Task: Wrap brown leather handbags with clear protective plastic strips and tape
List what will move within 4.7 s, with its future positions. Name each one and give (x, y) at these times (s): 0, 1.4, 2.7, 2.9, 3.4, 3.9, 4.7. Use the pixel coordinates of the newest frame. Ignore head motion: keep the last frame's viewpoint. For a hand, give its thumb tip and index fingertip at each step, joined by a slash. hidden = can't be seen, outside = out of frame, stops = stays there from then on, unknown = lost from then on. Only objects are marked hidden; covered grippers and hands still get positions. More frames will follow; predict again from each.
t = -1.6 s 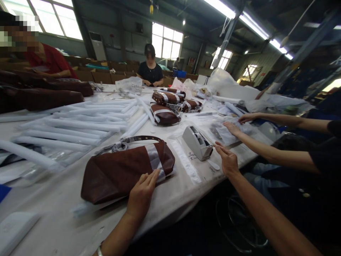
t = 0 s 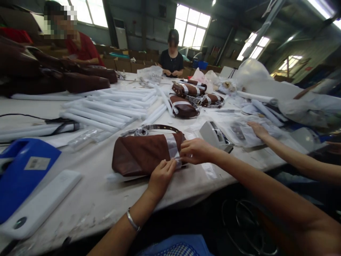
brown leather handbag: (148, 153) (150, 153) (148, 142) (147, 143) (147, 142) (146, 140) (162, 153)
clear plastic strip: (173, 149) (174, 154) (162, 133) (163, 133) (164, 133) (160, 129) (182, 150)
clear plastic strip: (208, 170) (208, 170) (208, 170) (208, 170) (197, 149) (184, 176) (165, 194)
left hand: (170, 168)/(177, 160) (172, 174)/(178, 166) (131, 173)/(129, 159) (127, 172)/(129, 157) (128, 171)/(130, 155) (125, 167)/(123, 151) (137, 176)/(151, 165)
right hand: (181, 159)/(183, 159) (165, 144)/(162, 135) (160, 170)/(157, 164) (186, 160)/(182, 153) (195, 156)/(191, 156) (177, 162)/(181, 149) (225, 139)/(227, 135)

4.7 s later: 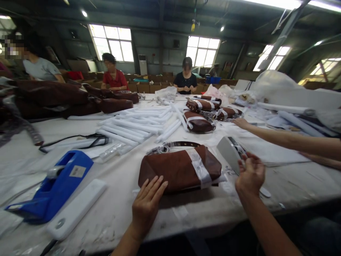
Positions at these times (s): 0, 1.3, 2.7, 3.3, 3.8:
brown leather handbag: (178, 169) (179, 176) (183, 182) (187, 182) (184, 183)
clear plastic strip: (199, 167) (206, 182) (212, 187) (210, 182) (210, 183)
clear plastic strip: (182, 215) (176, 215) (165, 156) (173, 171) (171, 150)
left hand: (154, 191)/(168, 181) (164, 196)/(173, 189) (167, 205)/(178, 196) (166, 204)/(178, 196) (169, 205)/(179, 197)
right hand: (247, 157)/(249, 152) (161, 152)/(165, 154) (173, 148)/(169, 146) (178, 166)/(174, 160) (169, 149)/(171, 148)

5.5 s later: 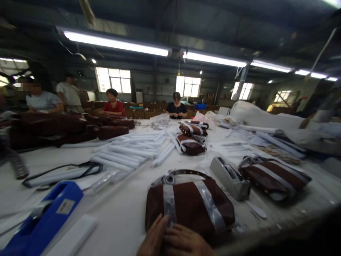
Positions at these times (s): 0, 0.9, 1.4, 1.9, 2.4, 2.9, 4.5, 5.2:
brown leather handbag: (189, 206) (188, 197) (190, 200) (193, 203) (189, 200) (189, 199) (187, 198) (183, 201)
clear plastic strip: (210, 205) (205, 195) (207, 198) (210, 200) (207, 197) (206, 197) (204, 195) (206, 194)
clear plastic strip: (169, 202) (168, 194) (170, 198) (171, 202) (171, 202) (170, 201) (169, 199) (170, 205)
right hand: outside/(163, 251) (178, 229)/(169, 218) unknown

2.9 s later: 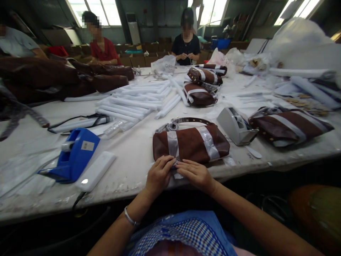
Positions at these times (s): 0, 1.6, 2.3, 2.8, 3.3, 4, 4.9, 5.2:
brown leather handbag: (191, 144) (189, 144) (185, 145) (186, 144) (185, 145) (186, 144) (183, 145) (185, 143)
clear plastic strip: (208, 142) (206, 141) (208, 140) (209, 140) (209, 140) (204, 136) (206, 146) (203, 137)
clear plastic strip: (173, 145) (172, 144) (173, 148) (174, 147) (173, 147) (173, 148) (172, 152) (171, 146)
piece of clear tape: hidden hidden hidden (255, 123) (255, 138) (188, 168) (175, 154) hidden
right hand: (185, 174)/(177, 172) (173, 152)/(177, 151) (246, 120)/(249, 126) (266, 119)/(262, 121) (255, 135)/(254, 140) (195, 173)/(196, 171) (170, 146)/(173, 138) (177, 113)/(179, 113)

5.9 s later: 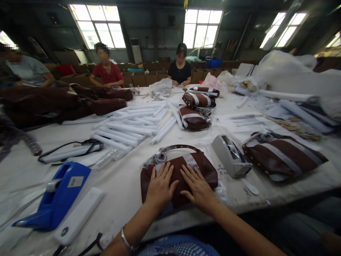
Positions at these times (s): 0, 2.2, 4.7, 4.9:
brown leather handbag: (179, 178) (224, 103) stops
brown leather handbag: hidden hidden (158, 190) (157, 205)
left hand: (176, 182)/(175, 167) outside (94, 165)/(91, 164) (109, 183)/(109, 180)
right hand: (182, 191)/(179, 171) (155, 173)/(155, 174) (199, 156)/(182, 158) (189, 181)/(186, 179)

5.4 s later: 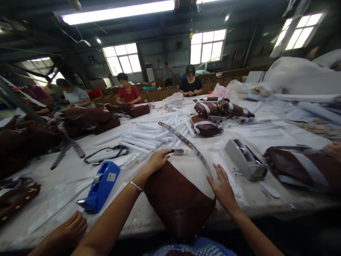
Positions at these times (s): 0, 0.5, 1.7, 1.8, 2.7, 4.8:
brown leather handbag: (180, 199) (177, 193) (173, 196) (172, 196) (173, 195) (158, 175)
left hand: (171, 157)/(173, 152) (180, 146)/(178, 146) (169, 150)/(170, 152) (169, 155)/(170, 154) (152, 166)/(150, 159) (193, 119)/(192, 122)
right hand: (208, 175)/(212, 165) (187, 156)/(186, 157) (164, 155)/(163, 154) (163, 157)/(162, 156) (205, 159)/(199, 154) (197, 195)/(192, 185)

